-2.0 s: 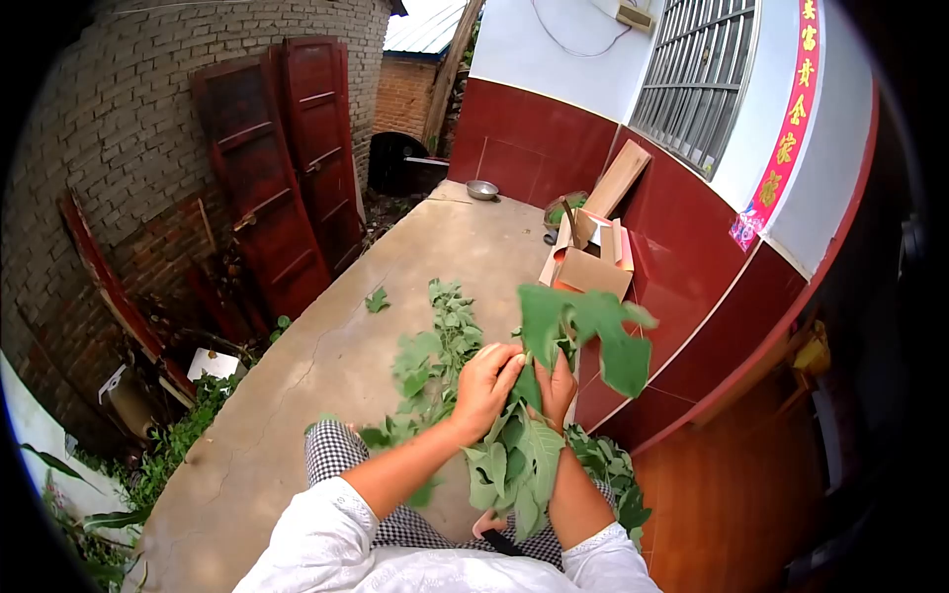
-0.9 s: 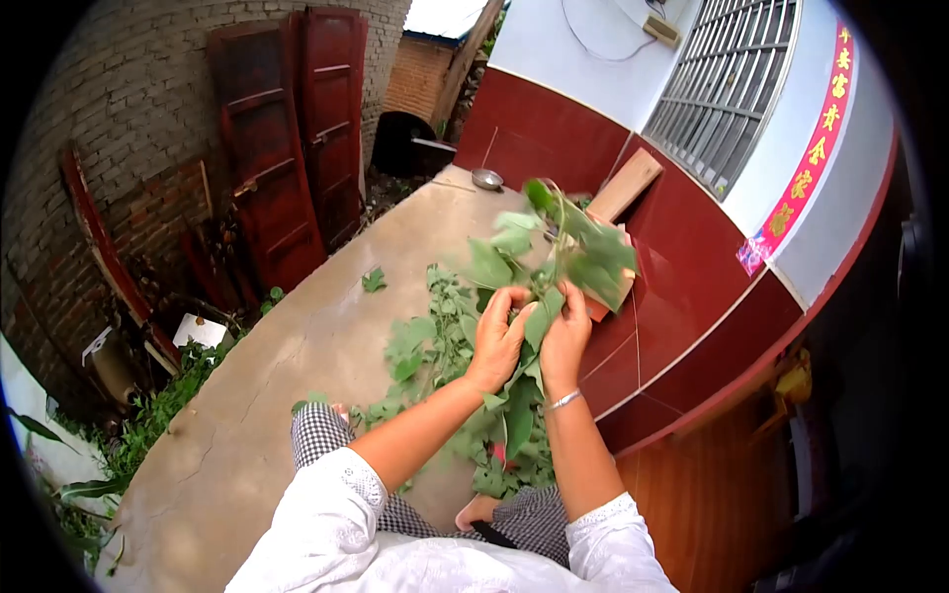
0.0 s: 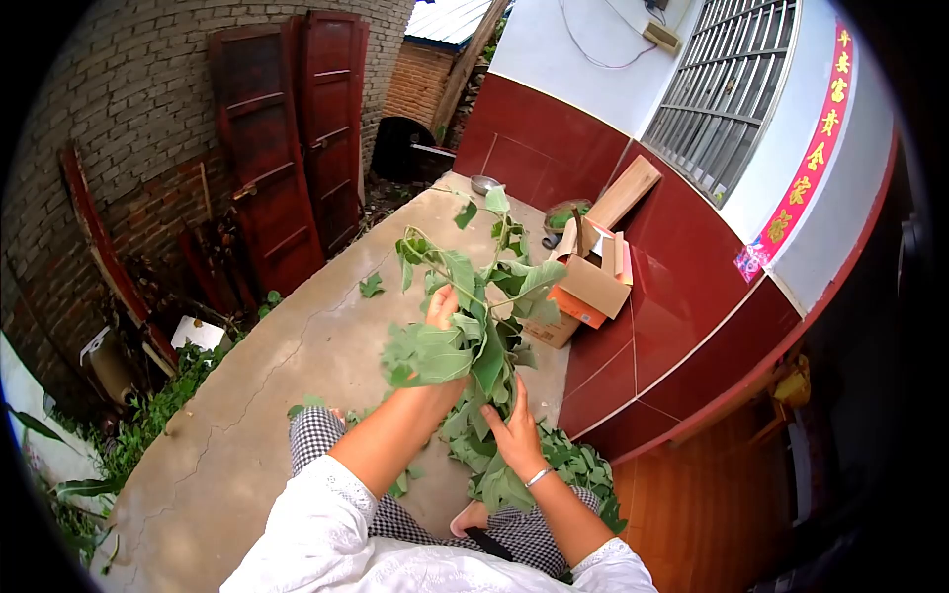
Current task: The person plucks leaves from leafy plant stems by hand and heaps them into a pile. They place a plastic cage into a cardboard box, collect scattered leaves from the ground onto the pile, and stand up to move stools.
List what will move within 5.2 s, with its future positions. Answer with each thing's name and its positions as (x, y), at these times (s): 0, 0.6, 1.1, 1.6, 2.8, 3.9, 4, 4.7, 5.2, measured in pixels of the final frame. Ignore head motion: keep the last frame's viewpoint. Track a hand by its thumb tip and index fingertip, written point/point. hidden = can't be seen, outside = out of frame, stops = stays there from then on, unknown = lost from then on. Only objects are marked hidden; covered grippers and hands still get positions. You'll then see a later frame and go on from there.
leafy green plant stem: (477, 326) (638, 392) (596, 504) (584, 514) hidden hidden hidden hidden hidden
leafy green plant stem: hidden hidden hidden hidden (473, 389) (502, 374) (521, 373) (549, 355) (529, 411)
left hand: (459, 285)/(459, 284) (484, 322)/(494, 318) (450, 410)/(452, 409) (427, 402)/(429, 403) (412, 360)/(416, 368) (419, 358)/(422, 366) (418, 360)/(421, 369) (543, 360)/(546, 351) (535, 398)/(527, 390)
right hand: (487, 408)/(519, 372) (658, 397)/(666, 389) (580, 547)/(598, 541) (571, 538)/(588, 541) (443, 413)/(454, 418) (532, 368)/(524, 371) (558, 361)/(547, 367) (578, 364)/(560, 361) (567, 391)/(560, 406)

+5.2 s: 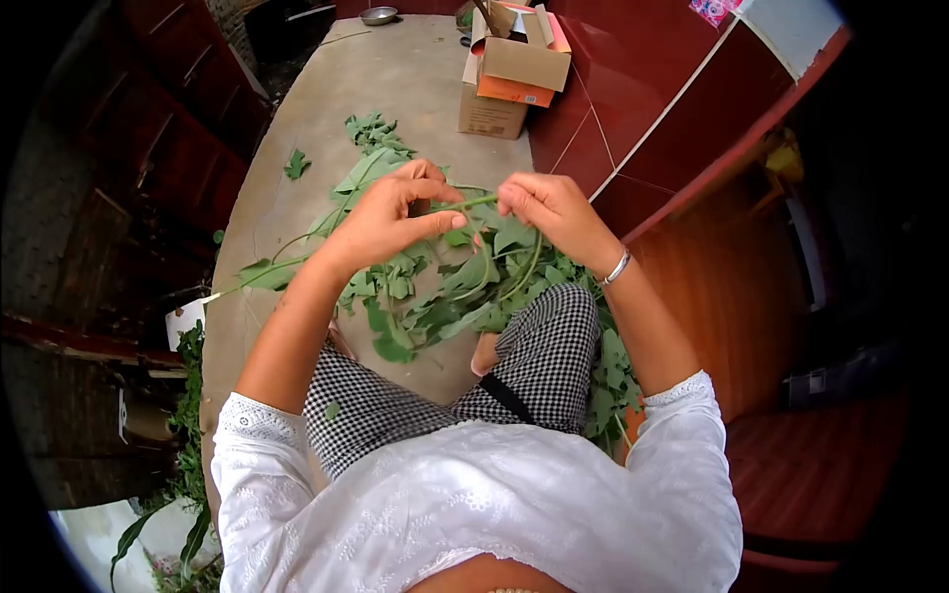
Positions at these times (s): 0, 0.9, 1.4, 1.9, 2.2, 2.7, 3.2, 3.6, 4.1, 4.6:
leafy green plant stem: (463, 237) (482, 251) (487, 286) (486, 292) (498, 296) (456, 265) (552, 256) (476, 177) (592, 187) (638, 319)
left hand: (462, 218)/(452, 209) (484, 152)/(490, 158) (468, 165)/(472, 199) (491, 177)/(493, 195) (479, 188)/(486, 190) (398, 142)/(408, 144) (166, 131)/(180, 123) (472, 129)/(469, 118) (617, 160)/(623, 140) (503, 223)/(503, 202)
right hand: (503, 193)/(505, 216) (517, 177)/(518, 172) (519, 171)/(483, 217) (553, 168)/(541, 218) (555, 155)/(551, 205) (505, 162)/(495, 187) (657, 186)/(642, 197) (520, 137)/(512, 134) (598, 165)/(603, 147) (634, 371)/(629, 373)

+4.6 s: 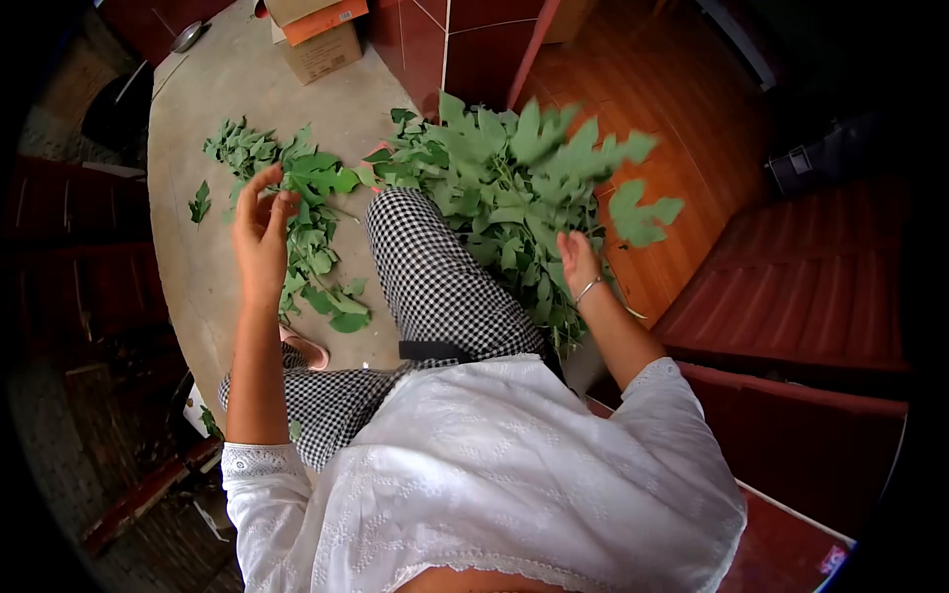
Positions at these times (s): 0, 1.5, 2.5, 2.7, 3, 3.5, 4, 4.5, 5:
leafy green plant stem: (308, 252) (308, 252) (271, 249) (275, 278) (282, 300) (267, 292) (265, 294) (255, 301) (259, 301)
leafy green plant stem: (252, 153) (252, 153) (252, 153) (252, 153) (252, 153) (253, 206) (233, 189) (218, 216) (266, 218)
left hand: (284, 192)/(278, 169) (203, 267)/(209, 261) (217, 262)/(224, 256) (253, 270)/(252, 247) (304, 298)/(310, 285) (292, 291)/(296, 284) (289, 293)/(296, 288) (283, 294)/(289, 287) (279, 290)/(282, 279)
right hand: (574, 230)/(572, 233) (299, 273)/(304, 271) (293, 263)/(287, 272) (309, 293)/(305, 303) (295, 281)/(294, 286) (326, 232)/(323, 213) (294, 205)/(298, 196) (225, 207)/(215, 204) (300, 189)/(293, 191)

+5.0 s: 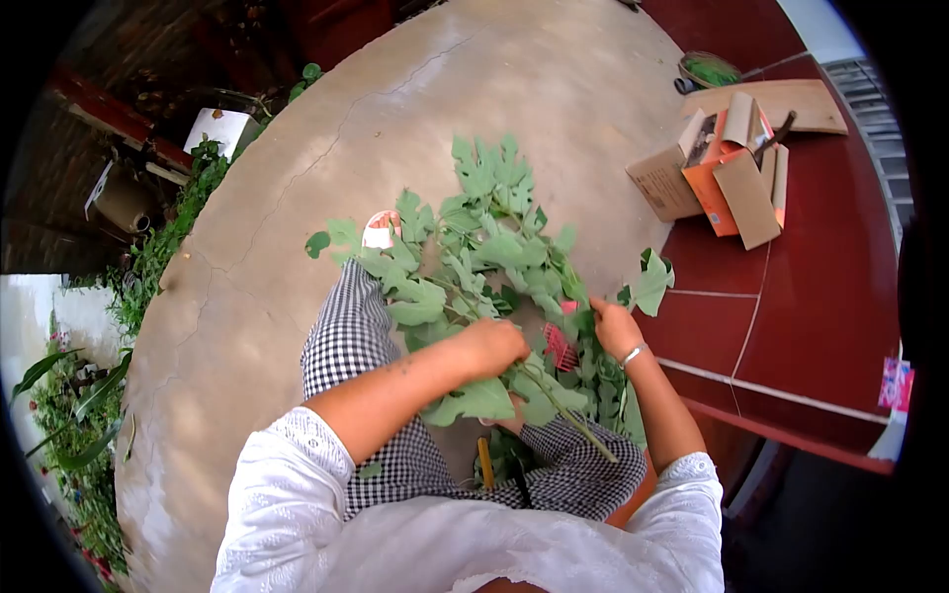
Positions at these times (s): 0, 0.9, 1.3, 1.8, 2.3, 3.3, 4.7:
leafy green plant stem: (467, 319) (482, 399) stops
leafy green plant stem: (534, 245) (659, 392) (666, 423) (698, 427) (672, 417) (699, 417) (612, 470)
left hand: (505, 362)/(516, 358) (676, 428)/(695, 422) (708, 500)/(721, 487) (803, 513)/(801, 486) (792, 489)/(819, 462) (776, 512)/(753, 506) (615, 506)/(606, 504)
right hand: (599, 316)/(589, 298) (696, 473)/(704, 459) (710, 494)/(714, 481) (765, 506)/(763, 489) (751, 493)/(743, 479) (752, 520)/(741, 504) (806, 474)/(795, 472)

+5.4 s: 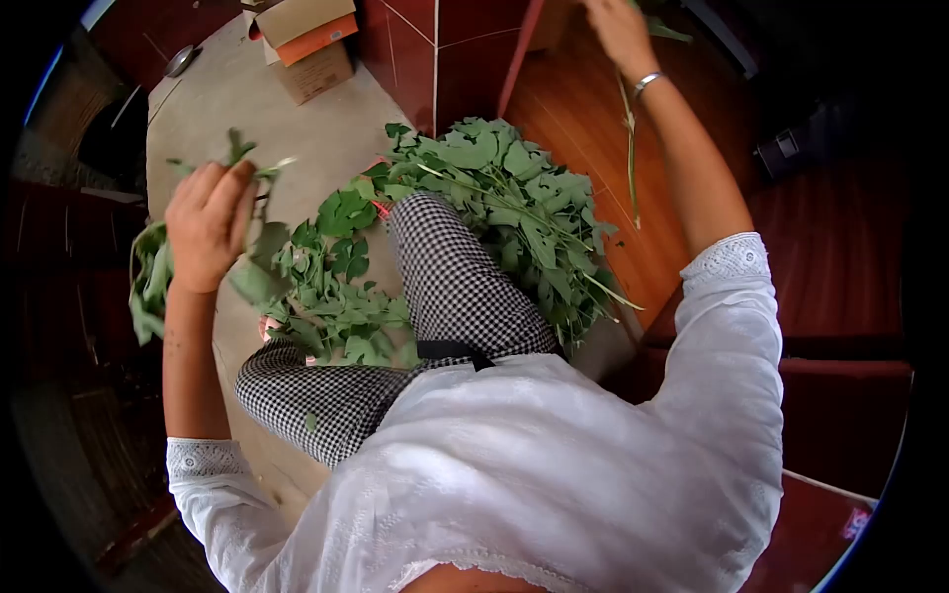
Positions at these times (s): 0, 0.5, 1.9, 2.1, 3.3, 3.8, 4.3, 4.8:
leafy green plant stem: (329, 304) (329, 304) (329, 309) (334, 307) (212, 263) (239, 230) (253, 277) (249, 279)
leafy green plant stem: (215, 245) (483, 176) hidden hidden hidden hidden hidden hidden
left hand: (253, 180)/(249, 165) (552, 269)/(568, 264) (398, 323)/(401, 323) (399, 323)/(396, 323) (231, 280)/(226, 268) (240, 266)/(221, 255) (203, 287)/(199, 277) (218, 261)/(215, 250)
right hand: outside/(582, 2) (504, 155)/(480, 162) (338, 229)/(337, 222) (334, 235)/(329, 228) (321, 227)/(317, 219) (238, 248)/(236, 242) (233, 234)/(225, 222) (182, 242)/(181, 231)

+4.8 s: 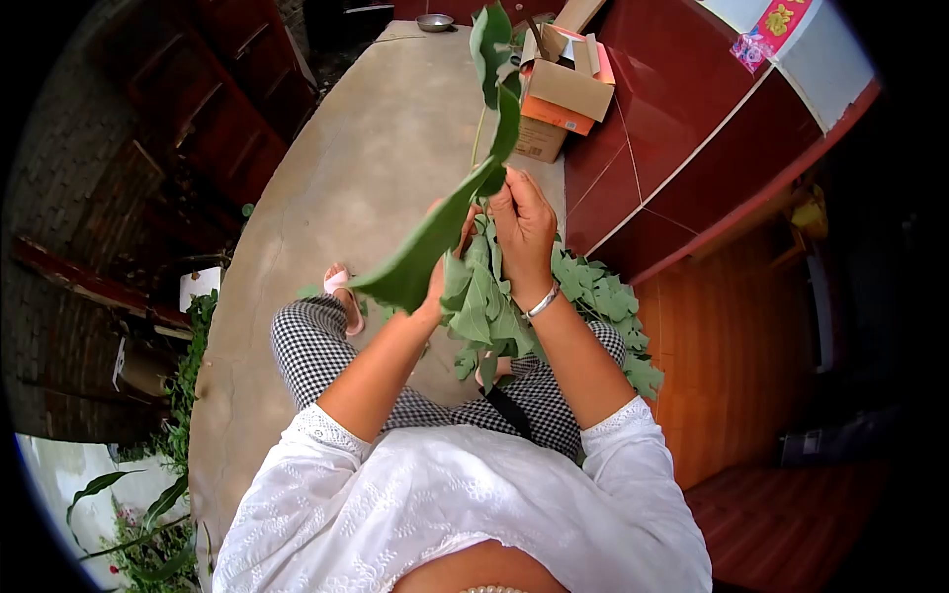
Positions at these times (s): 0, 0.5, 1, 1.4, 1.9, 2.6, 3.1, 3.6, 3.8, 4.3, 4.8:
leafy green plant stem: (477, 252) (471, 265) (435, 281) (436, 280) (591, 249) (417, 254) (621, 234) (602, 341) (588, 296) hidden hidden
left hand: (472, 218)/(472, 208) (434, 209)/(446, 206) (394, 179)/(412, 211) (241, 179)/(255, 189) (228, 175)/(238, 178) (440, 178)/(451, 169) (592, 199)/(602, 202) (420, 221)/(427, 226) (387, 228)/(395, 233) (427, 251)/(430, 250) (324, 298)/(324, 298)
right hand: (492, 184)/(490, 175) (449, 225)/(456, 206) (434, 242)/(446, 259) (513, 265)/(522, 289) (673, 177)/(641, 198) (495, 282)/(516, 231) (694, 283)/(697, 256) (616, 395)/(621, 371) (622, 355)/(628, 343) (495, 285)/(495, 278) (467, 291)/(467, 289)

